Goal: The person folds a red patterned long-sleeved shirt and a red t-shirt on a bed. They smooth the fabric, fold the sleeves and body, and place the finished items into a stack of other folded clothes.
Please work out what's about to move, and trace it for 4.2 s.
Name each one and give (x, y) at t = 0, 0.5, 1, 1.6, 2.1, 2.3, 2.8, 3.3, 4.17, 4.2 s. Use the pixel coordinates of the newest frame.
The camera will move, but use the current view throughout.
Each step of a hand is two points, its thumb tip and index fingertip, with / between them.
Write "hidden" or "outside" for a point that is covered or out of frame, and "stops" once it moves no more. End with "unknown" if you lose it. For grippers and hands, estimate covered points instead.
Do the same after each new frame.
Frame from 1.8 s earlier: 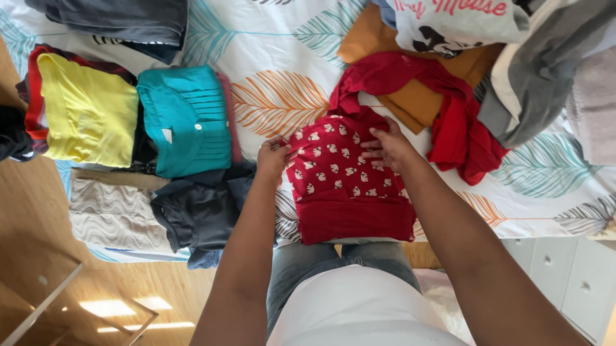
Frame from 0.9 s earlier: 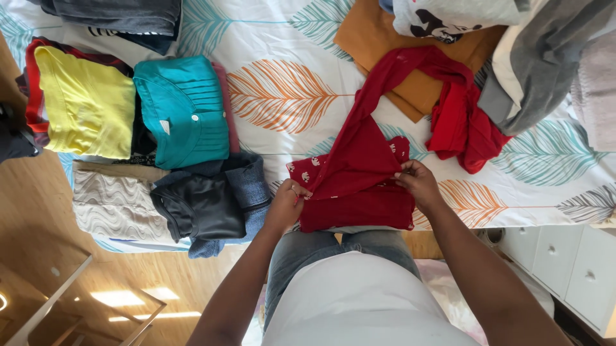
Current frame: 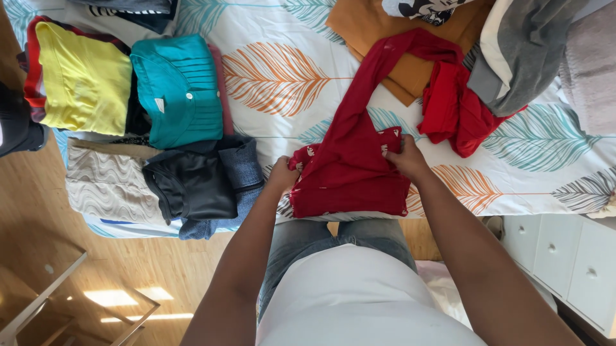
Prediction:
dark red patterned long-sleeved shirt: (348, 168) (343, 169) (344, 167) (354, 177) (346, 181) (348, 182) (350, 176) (349, 175) (347, 185) (347, 186)
left hand: (301, 171)/(292, 162) (291, 157)/(280, 142) (300, 153)/(293, 136) (376, 161)/(359, 150) (291, 156)/(286, 146) (246, 161)/(239, 152) (190, 196)/(168, 180) (189, 224)/(189, 219) (157, 288)/(146, 291) (156, 290)/(143, 293)
right hand: (382, 152)/(396, 140) (388, 149)/(400, 134) (365, 99)/(367, 95) (358, 198)/(358, 200) (357, 226)/(349, 202) (359, 228)/(347, 205) (368, 200)/(368, 172) (362, 199)/(354, 192) (370, 187)/(364, 183) (370, 185)/(364, 181)

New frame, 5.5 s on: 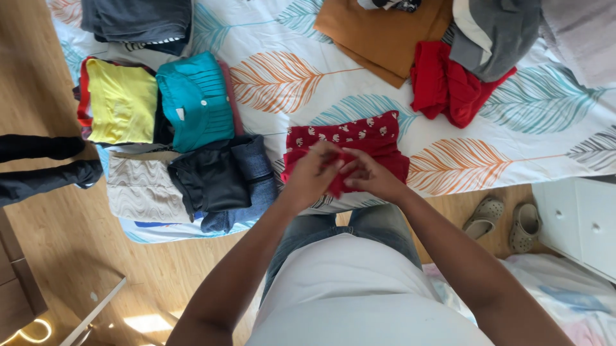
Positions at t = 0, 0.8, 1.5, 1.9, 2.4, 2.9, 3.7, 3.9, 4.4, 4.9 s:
dark red patterned long-sleeved shirt: (346, 144) (350, 158) (349, 161) (351, 161) (353, 163) (344, 156) (353, 159) (366, 147) (374, 164) (376, 166)
left hand: (346, 167)/(345, 153) (321, 169)/(299, 147) (298, 170)/(298, 165) (300, 179)/(307, 160) (305, 176)/(307, 152) (299, 180)/(291, 153) (333, 164)/(316, 149) (356, 168)/(341, 142) (358, 168)/(339, 155) (375, 172)/(355, 164)
right hand: (348, 183)/(346, 148) (397, 169)/(399, 163) (412, 180)/(428, 151) (424, 183)/(422, 158) (421, 180)/(425, 148) (363, 180)/(337, 153) (374, 177)/(369, 155) (363, 162)/(366, 147) (393, 167)/(404, 148) (395, 176)/(394, 160)

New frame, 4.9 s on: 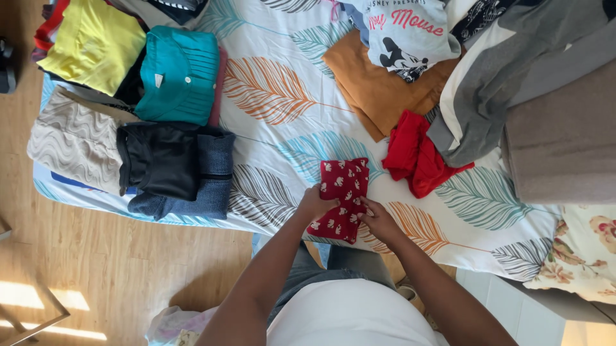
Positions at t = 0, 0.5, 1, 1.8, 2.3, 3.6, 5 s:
dark red patterned long-sleeved shirt: (342, 197) (366, 153) (330, 156) (259, 131) (217, 109) (155, 56) outside
left hand: (340, 203)/(322, 188) (359, 198)/(357, 177) (303, 176)/(285, 137) (235, 128)/(246, 121) (210, 114)/(212, 87) (191, 107)/(163, 59) (16, 9)/outside
right hand: (357, 212)/(360, 196) (367, 161)/(371, 160) (377, 147)/(354, 140) (260, 155)/(286, 119) (215, 146)/(241, 97) (193, 124)/(200, 113) (281, 79)/(292, 78)

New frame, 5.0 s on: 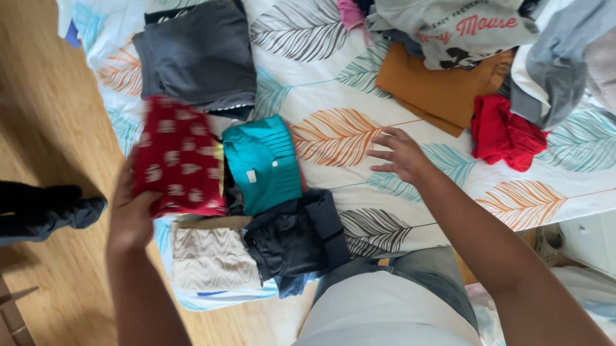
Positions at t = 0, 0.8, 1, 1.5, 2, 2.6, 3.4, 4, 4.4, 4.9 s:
dark red patterned long-sleeved shirt: (179, 159) (229, 198) stops
bright red shirt with yellow graphic: (506, 135) (501, 139) (491, 152) (518, 200) (564, 229) outside outside (552, 267) (480, 299) outside
left hand: (155, 202)/(138, 149) (277, 205)/(256, 177) (364, 219)/(363, 189) (477, 243)/(479, 227) (535, 263)/(539, 242) (585, 297)/(573, 277) outside (584, 271)/(597, 265) outside outside
right hand: (380, 139)/(382, 130) (467, 159)/(466, 155) (442, 177)/(453, 168) (505, 250)/(505, 227) (584, 269)/(584, 252) (579, 317)/(585, 300) (556, 286)/(565, 267) (562, 281)/(568, 266) (433, 273)/(425, 258) outside

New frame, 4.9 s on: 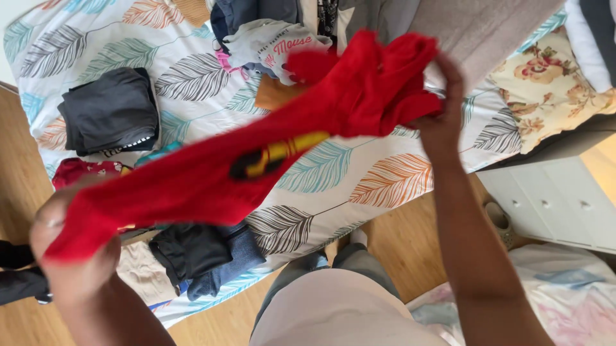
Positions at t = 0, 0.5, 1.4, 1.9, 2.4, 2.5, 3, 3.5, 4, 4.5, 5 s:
bright red shirt with yellow graphic: (255, 159) (325, 175) (326, 170) (327, 197) (327, 193) (334, 192) (296, 115) (319, 140) (337, 169) (333, 169) (332, 166)
left hand: (111, 207)/(102, 191) (262, 225)/(270, 220) (270, 223)/(270, 221) (251, 235)/(255, 231) (232, 195)/(239, 197) (240, 198)/(246, 202) (182, 155)/(186, 151) (225, 202)/(226, 203) (267, 234)/(267, 229) (285, 226)/(269, 216) (327, 219)/(320, 195)
right hand: (404, 112)/(441, 58) (451, 221)/(455, 225) (376, 185)/(379, 165) (399, 218)/(404, 214) (428, 161)/(426, 170) (424, 154)/(426, 162) (405, 41)/(405, 34) (396, 101)/(393, 102) (421, 165)/(407, 150) (375, 158)/(373, 140) (358, 180)/(350, 156)

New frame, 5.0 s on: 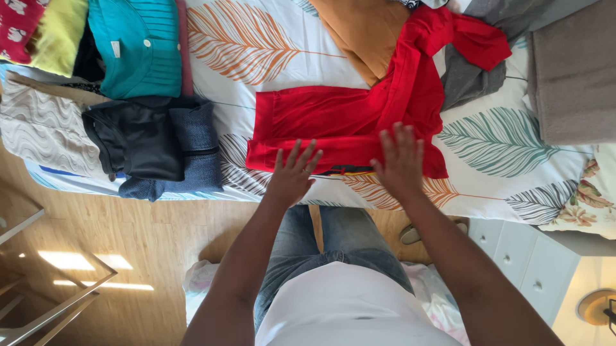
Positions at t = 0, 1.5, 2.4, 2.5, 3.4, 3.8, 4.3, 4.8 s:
bright red shirt with yellow graphic: (354, 127) (351, 127) (373, 134) (370, 134) (361, 128) (356, 124) (356, 129) (360, 135)
left hand: (313, 180)/(321, 151) (344, 168)/(347, 146) (367, 125)/(365, 124) (347, 111)/(345, 113) (267, 153)/(263, 137) (261, 160)/(247, 145) (239, 158)/(238, 142) (280, 132)/(265, 110)
right hand: (372, 160)/(383, 131) (400, 147)/(411, 124) (403, 166)/(407, 164) (402, 169)/(406, 165) (401, 163)/(430, 157) (426, 173)/(436, 171) (441, 174)/(444, 171) (375, 164)/(377, 161)

